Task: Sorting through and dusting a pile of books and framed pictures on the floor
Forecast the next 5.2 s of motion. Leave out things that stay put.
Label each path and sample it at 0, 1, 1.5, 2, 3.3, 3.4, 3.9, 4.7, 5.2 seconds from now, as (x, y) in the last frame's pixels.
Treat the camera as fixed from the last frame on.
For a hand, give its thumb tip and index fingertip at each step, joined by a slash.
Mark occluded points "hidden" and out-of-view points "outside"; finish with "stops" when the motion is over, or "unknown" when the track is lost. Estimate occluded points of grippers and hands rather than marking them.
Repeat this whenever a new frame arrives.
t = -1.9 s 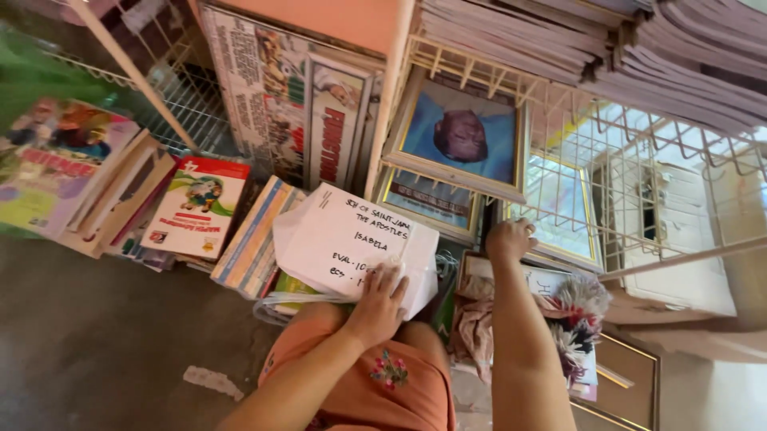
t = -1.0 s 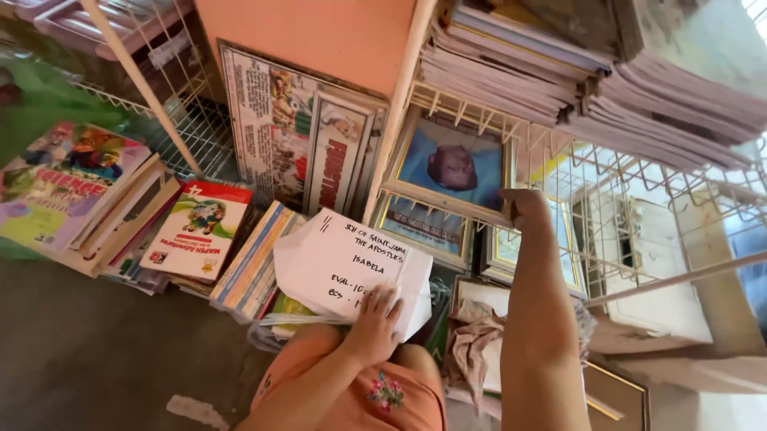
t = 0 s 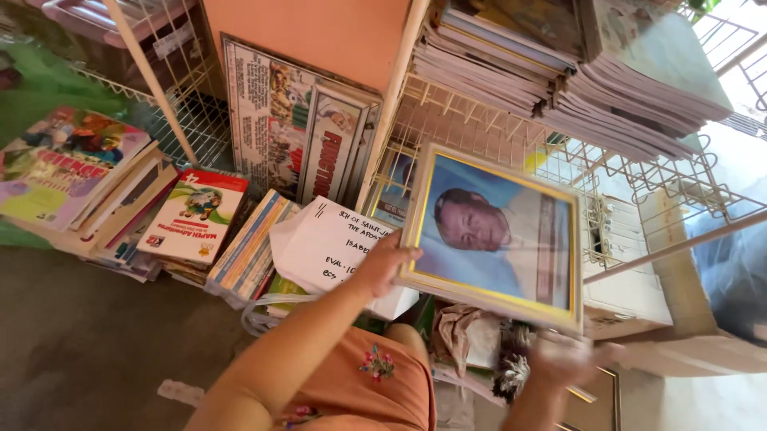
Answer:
framed bishop portrait with blue background: (495, 236) (467, 153) (449, 139) stops
stack of gold-framed pope portraits: (517, 221) (517, 221) (517, 221) (517, 221) (513, 239) (503, 251) (423, 265) (402, 280) (382, 264)
left hand: (417, 256)/(422, 238) (400, 185)/(397, 183) (397, 200)/(394, 191) (395, 277)/(393, 250) (397, 285)/(392, 254) (399, 279)/(392, 252) (335, 252)/(325, 235) (303, 297)/(300, 283) (298, 283)/(281, 267)
right hand: (616, 349)/(581, 329) (457, 183)/(456, 186) (434, 152)/(420, 162) (467, 225)/(468, 229) (535, 287)/(536, 285) (532, 302)/(534, 298) (480, 321)/(487, 309) (463, 328)/(467, 310) (464, 292)/(468, 292)

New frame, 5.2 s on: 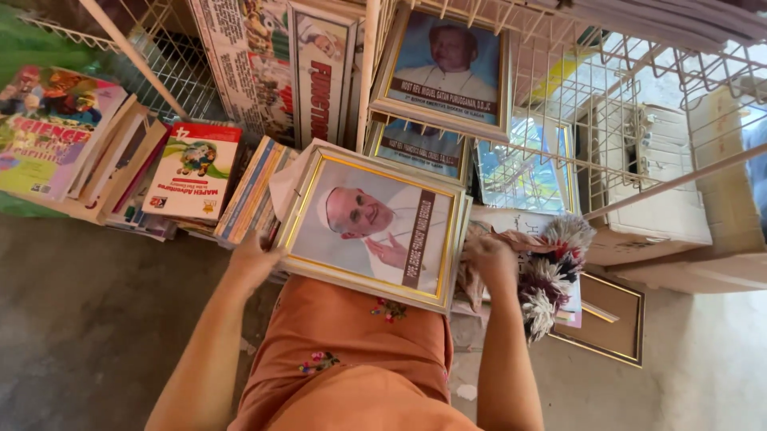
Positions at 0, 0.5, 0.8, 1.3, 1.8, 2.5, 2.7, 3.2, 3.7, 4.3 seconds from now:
stack of gold-framed pope portraits: (374, 225) (365, 221) (362, 216) (361, 218) (348, 244) stops
unframed blue print of a pope in a mitre: (525, 165) (518, 168) (517, 163) (491, 169) (400, 236) (386, 236) (386, 228) (391, 231) (384, 228) (382, 231)
brown dusting cloth: (477, 269) (477, 269) (477, 269) (477, 269) (477, 269) (482, 265) (494, 233) (358, 225) (424, 230) (315, 205)
left hand: (290, 250)/(271, 234) (350, 260)/(351, 236) (351, 260)/(354, 240) (358, 261)/(361, 242) (326, 216)/(322, 219) (308, 252)/(298, 236) (320, 252)/(311, 242) (308, 242)/(309, 239) (326, 256)/(319, 237) (309, 254)/(303, 227)
right hand: (469, 245)/(473, 244) (481, 202)/(488, 202) (498, 189)/(500, 189) (504, 205)/(502, 192) (450, 302)/(444, 292) (485, 260)/(487, 252) (490, 228)/(497, 220) (345, 243)/(349, 230) (421, 230)/(414, 219) (326, 227)/(326, 216)

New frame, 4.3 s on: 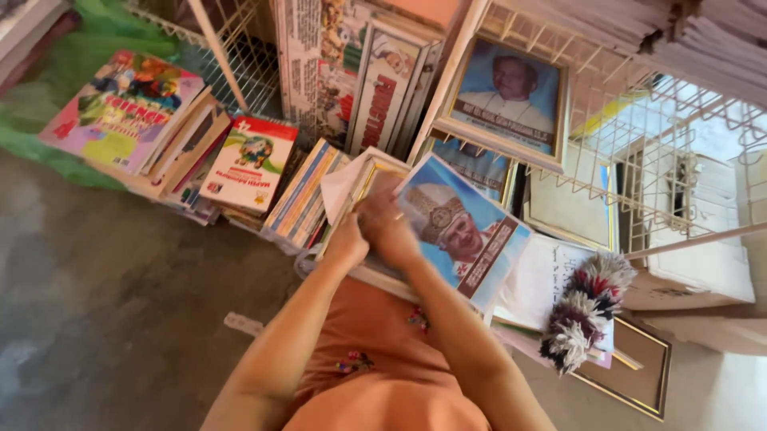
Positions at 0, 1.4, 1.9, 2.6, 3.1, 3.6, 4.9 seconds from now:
unframed blue print of a pope in a mitre: (455, 230) (445, 218) (457, 233) (446, 221) (454, 227) (445, 221) (439, 238)
brown dusting cloth: (381, 198) (540, 275) (390, 217) (475, 198) (390, 217) (516, 274) (533, 235)
left hand: (364, 245)/(360, 218) (367, 236)/(363, 226) (366, 239)/(368, 227) (371, 242)/(366, 226) (366, 241)/(364, 232) (372, 235)/(367, 224) (380, 241)/(374, 229)
right hand: (379, 221)/(380, 210) (525, 263)/(525, 254) (391, 253)/(379, 228) (468, 221)/(470, 207) (399, 260)/(385, 242) (530, 245)/(522, 253) (530, 224)/(536, 227)

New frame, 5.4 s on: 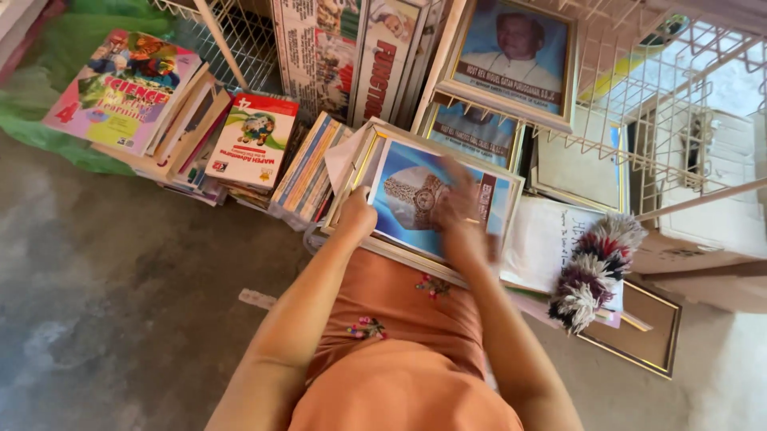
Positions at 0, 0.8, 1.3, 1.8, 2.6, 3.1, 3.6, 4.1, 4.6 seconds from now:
unframed blue print of a pope in a mitre: (437, 204) (442, 212) (445, 207) (448, 210) (457, 202) (442, 206) (447, 221) (446, 220) (440, 219)
brown dusting cloth: (460, 198) (446, 169) (520, 182) (517, 206) (548, 218) (530, 232) (403, 190) (542, 224) (443, 172)
left hand: (366, 207)/(369, 190) (377, 206)/(380, 189) (386, 205)/(383, 198) (383, 201)/(378, 200) (388, 200)/(388, 202) (382, 184)/(377, 193) (382, 207)/(380, 181) (381, 214)/(383, 183) (374, 214)/(379, 197)
right hand: (454, 216)/(442, 205) (439, 179)/(421, 164) (499, 185)/(536, 182) (492, 240)/(496, 238) (538, 196)/(542, 191) (528, 244)/(514, 234) (392, 217)/(382, 197) (526, 216)/(527, 198) (451, 201)/(436, 186)

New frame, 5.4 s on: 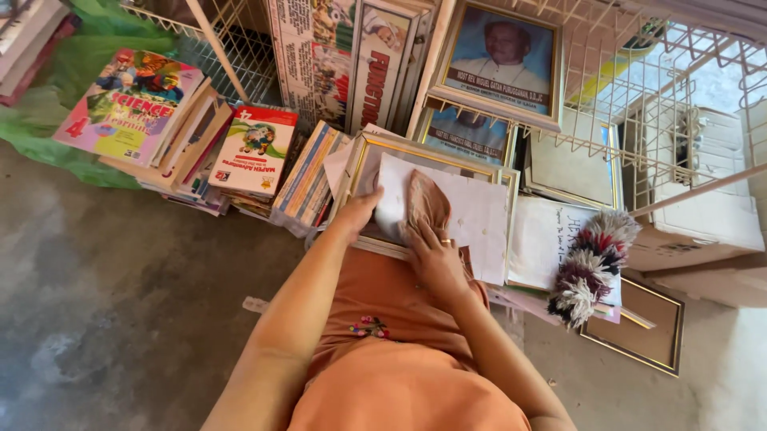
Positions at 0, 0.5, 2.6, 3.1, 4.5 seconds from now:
unframed blue print of a pope in a mitre: (441, 219) (590, 178) (437, 218) (430, 226) (437, 236)
brown dusting cloth: (427, 206) (660, 216) (398, 173) (510, 214) (530, 262)
left hand: (382, 187)/(383, 199) (370, 203)/(392, 176) (376, 220)/(377, 216) (383, 220)/(378, 215) (381, 202)/(392, 216)
right hand: (409, 254)/(408, 230) (640, 201)/(639, 195) (387, 229)/(378, 203) (483, 233)/(481, 214) (541, 255)/(538, 246)

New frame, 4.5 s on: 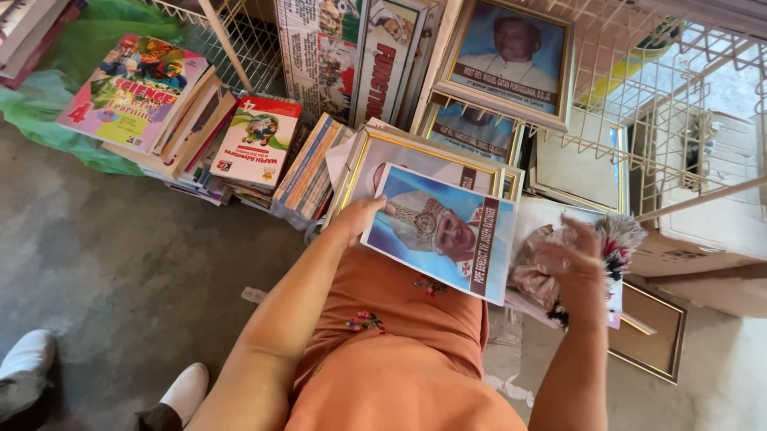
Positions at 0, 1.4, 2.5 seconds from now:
unframed blue print of a pope in a mitre: (440, 232) (502, 156) (505, 107)
left hand: (384, 198)/(394, 212) (427, 170)/(406, 117) (454, 119)/(437, 101)
right hand: (545, 253)/(542, 244) (535, 196)/(548, 184) (560, 158)/(576, 138)

